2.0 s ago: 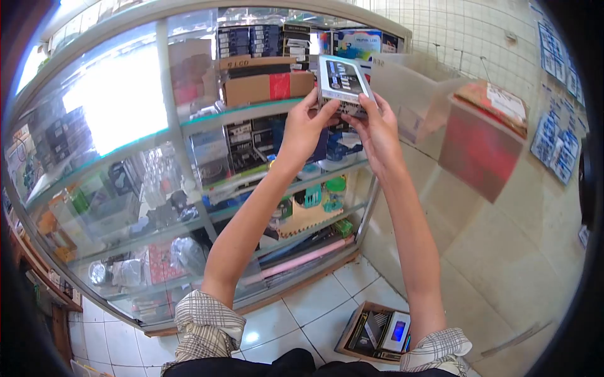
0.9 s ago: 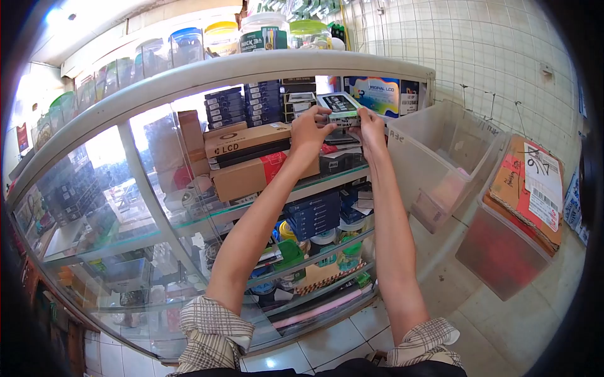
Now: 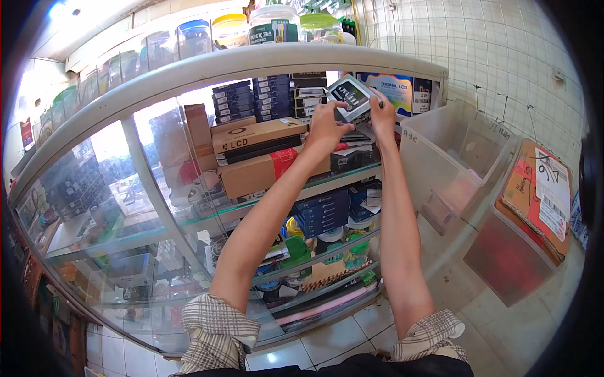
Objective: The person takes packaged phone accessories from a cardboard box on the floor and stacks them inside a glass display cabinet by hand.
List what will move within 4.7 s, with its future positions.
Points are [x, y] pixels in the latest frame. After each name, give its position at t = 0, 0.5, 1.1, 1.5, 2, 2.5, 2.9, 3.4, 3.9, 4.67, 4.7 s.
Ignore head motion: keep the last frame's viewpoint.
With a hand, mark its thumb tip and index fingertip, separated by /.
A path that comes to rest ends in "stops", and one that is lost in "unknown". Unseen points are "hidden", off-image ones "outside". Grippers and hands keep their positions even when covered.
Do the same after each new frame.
silver and black screen protector box: [351, 100] [348, 103] [345, 103] [338, 105] hidden hidden hidden hidden hidden hidden hidden
white box with purple phone picture: outside outside outside outside outside outside outside [406, 375] outside [352, 222] [355, 203]
left hand: [350, 128]/[344, 107] [349, 115]/[340, 98] [343, 117]/[338, 96] [341, 126]/[331, 100] [351, 98]/[351, 90] [368, 313]/[373, 307] outside outside outside [342, 262]/[318, 213] [344, 244]/[320, 197]
right hand: [370, 96]/[370, 90] [366, 95]/[359, 101] [349, 105]/[360, 97] [341, 117]/[343, 97] [365, 109]/[358, 99] [367, 330]/[371, 319] outside outside outside [382, 250]/[385, 218] [382, 229]/[386, 199]

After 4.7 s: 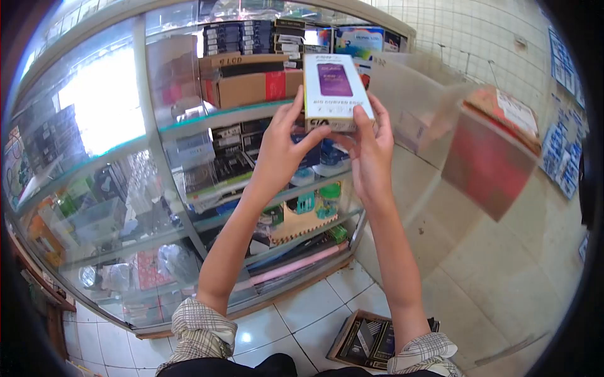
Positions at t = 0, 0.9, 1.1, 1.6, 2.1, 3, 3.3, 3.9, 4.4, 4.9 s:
white box with purple phone picture: [335, 90] [326, 37] [332, 35] [327, 40] [316, 40] [316, 35] [325, 14] hidden hidden hidden
sliding glass door with white handle: [113, 193] [113, 193] [113, 193] [113, 193] [113, 193] [113, 193] [113, 193] [113, 193] [124, 232] [133, 231]
left hand: [326, 131]/[303, 89] [323, 41]/[312, 32] [330, 39]/[323, 28] [321, 47]/[317, 34] [314, 57]/[315, 37] [321, 49]/[322, 37] [325, 59]/[327, 44] [130, 262]/[118, 247] unknown
right hand: [362, 107]/[362, 95] [344, 29]/[340, 36] [354, 26]/[340, 31] [331, 44]/[340, 42] [318, 55]/[327, 42] [320, 54]/[322, 50] [334, 81]/[329, 71] [199, 242]/[191, 228] [170, 205]/[157, 193] [194, 199]/[181, 190]

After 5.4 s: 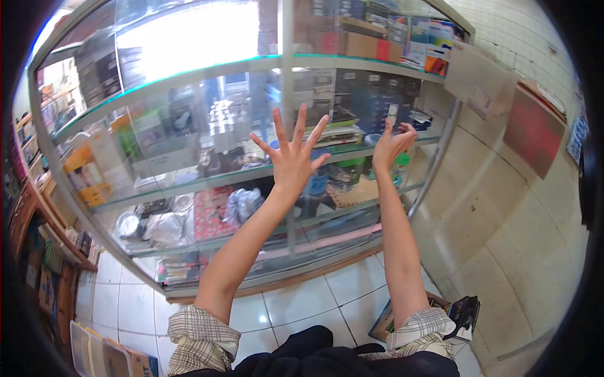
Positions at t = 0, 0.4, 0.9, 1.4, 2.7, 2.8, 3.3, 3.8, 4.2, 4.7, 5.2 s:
sliding glass door with white handle: [297, 146] [346, 137] [362, 135] [367, 134] [355, 119] stops
clear sliding glass door: [184, 156] [184, 156] [184, 156] [184, 156] [184, 156] [184, 156] [180, 148] [195, 145] [243, 130] [316, 127] [344, 119]
right hand: [387, 118]/[402, 125] [422, 118]/[423, 130] [435, 118]/[433, 126] [439, 119]/[438, 123] [136, 227]/[121, 219] [128, 218]/[113, 209] [107, 186]/[96, 182] [119, 179]/[111, 178] [158, 167]/[151, 165] [232, 149]/[224, 149] [259, 148]/[254, 143]

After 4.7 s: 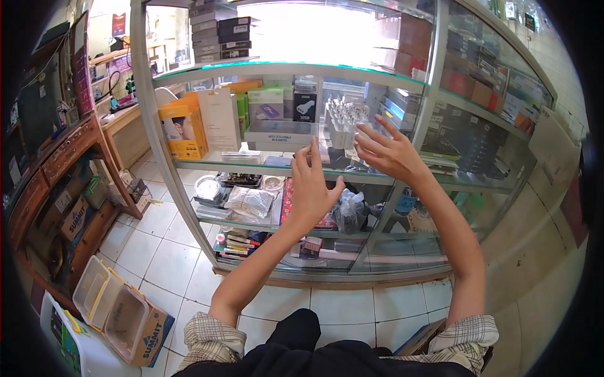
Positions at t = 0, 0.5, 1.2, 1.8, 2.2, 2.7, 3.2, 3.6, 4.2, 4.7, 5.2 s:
clear sliding glass door: [420, 151] [444, 151] [452, 166] [426, 205] stops
open cardboard box: [429, 356] [429, 356] [429, 356] [429, 356] [429, 356] [433, 359] [430, 359] [403, 350] [337, 323] [302, 317] [282, 312]
left hand: [338, 178]/[313, 137] [365, 186]/[343, 142] [353, 180]/[345, 145] [445, 347]/[462, 326] [421, 354]/[431, 336] [420, 345]/[432, 334] [413, 344]/[424, 333] [375, 335]/[385, 324] [290, 314]/[296, 301] [252, 314]/[253, 301] [232, 306]/[234, 294]
right hand: [369, 153]/[364, 151] [391, 159]/[391, 154] [382, 161]/[383, 155] outside outside outside/[476, 374] outside/[471, 374] [444, 373]/[449, 367] [380, 344]/[391, 333] [346, 331]/[356, 319] [319, 329]/[331, 317]

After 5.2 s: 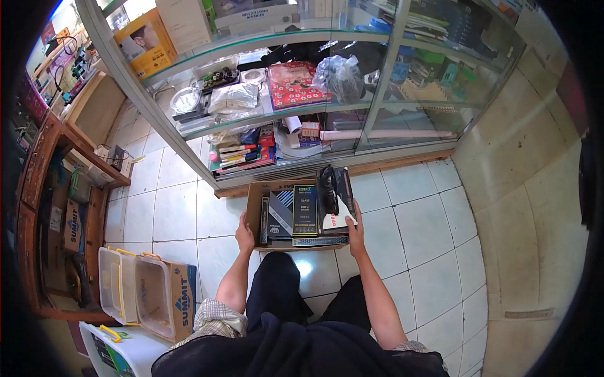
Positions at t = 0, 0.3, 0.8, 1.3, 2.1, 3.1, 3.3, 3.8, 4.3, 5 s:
black sunglasses: [328, 190] [328, 190] [339, 189] [317, 147] [252, 5] [249, 0] stops
black boxes with Oppo paper label: [335, 201] [335, 201] [335, 201] [335, 201] [335, 201] [334, 193] [309, 166] outside outside outside
left hand: [247, 224]/[244, 210] [253, 214]/[240, 203] [333, 182]/[325, 159] [291, 144]/[277, 115] [254, 18]/[224, 8] [319, 201]/[310, 180] [282, 184]/[267, 149] unknown
right hand: [346, 217]/[354, 201] [347, 216]/[357, 201] [325, 211]/[339, 193] [326, 172]/[327, 159] outside [340, 205]/[352, 187] [311, 210]/[343, 163] unknown

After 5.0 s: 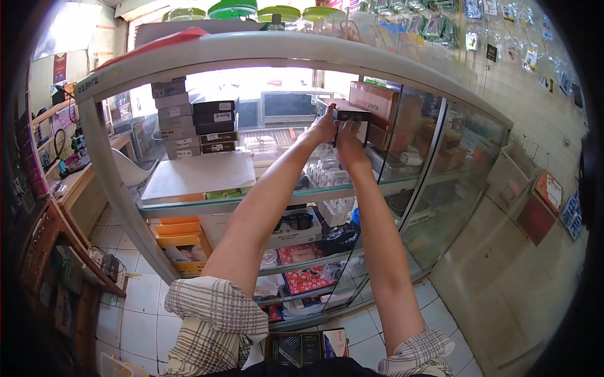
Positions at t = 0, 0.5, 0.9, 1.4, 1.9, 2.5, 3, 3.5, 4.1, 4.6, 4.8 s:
red and blue boxes with paper label: [334, 344] [334, 344] [334, 344] [335, 347] [334, 342] [337, 335] [321, 179] [334, 100] [360, 95] stops
left hand: [338, 124]/[333, 104] [333, 128]/[328, 111] [282, 267]/[286, 258] [325, 355]/[318, 346] [334, 357]/[320, 347] [329, 367]/[303, 345] [315, 210]/[279, 142] [328, 104]/[314, 77] [340, 105]/[339, 77] [332, 118]/[335, 108] [330, 127]/[330, 121]
right hand: [342, 143]/[352, 120] [337, 140]/[341, 127] [328, 261]/[324, 252] [340, 354]/[348, 344] [336, 357]/[347, 346] [342, 373]/[371, 341] [336, 197]/[365, 149] [346, 92]/[362, 81] [350, 106]/[362, 89] [339, 114]/[361, 94] [336, 121]/[345, 101]

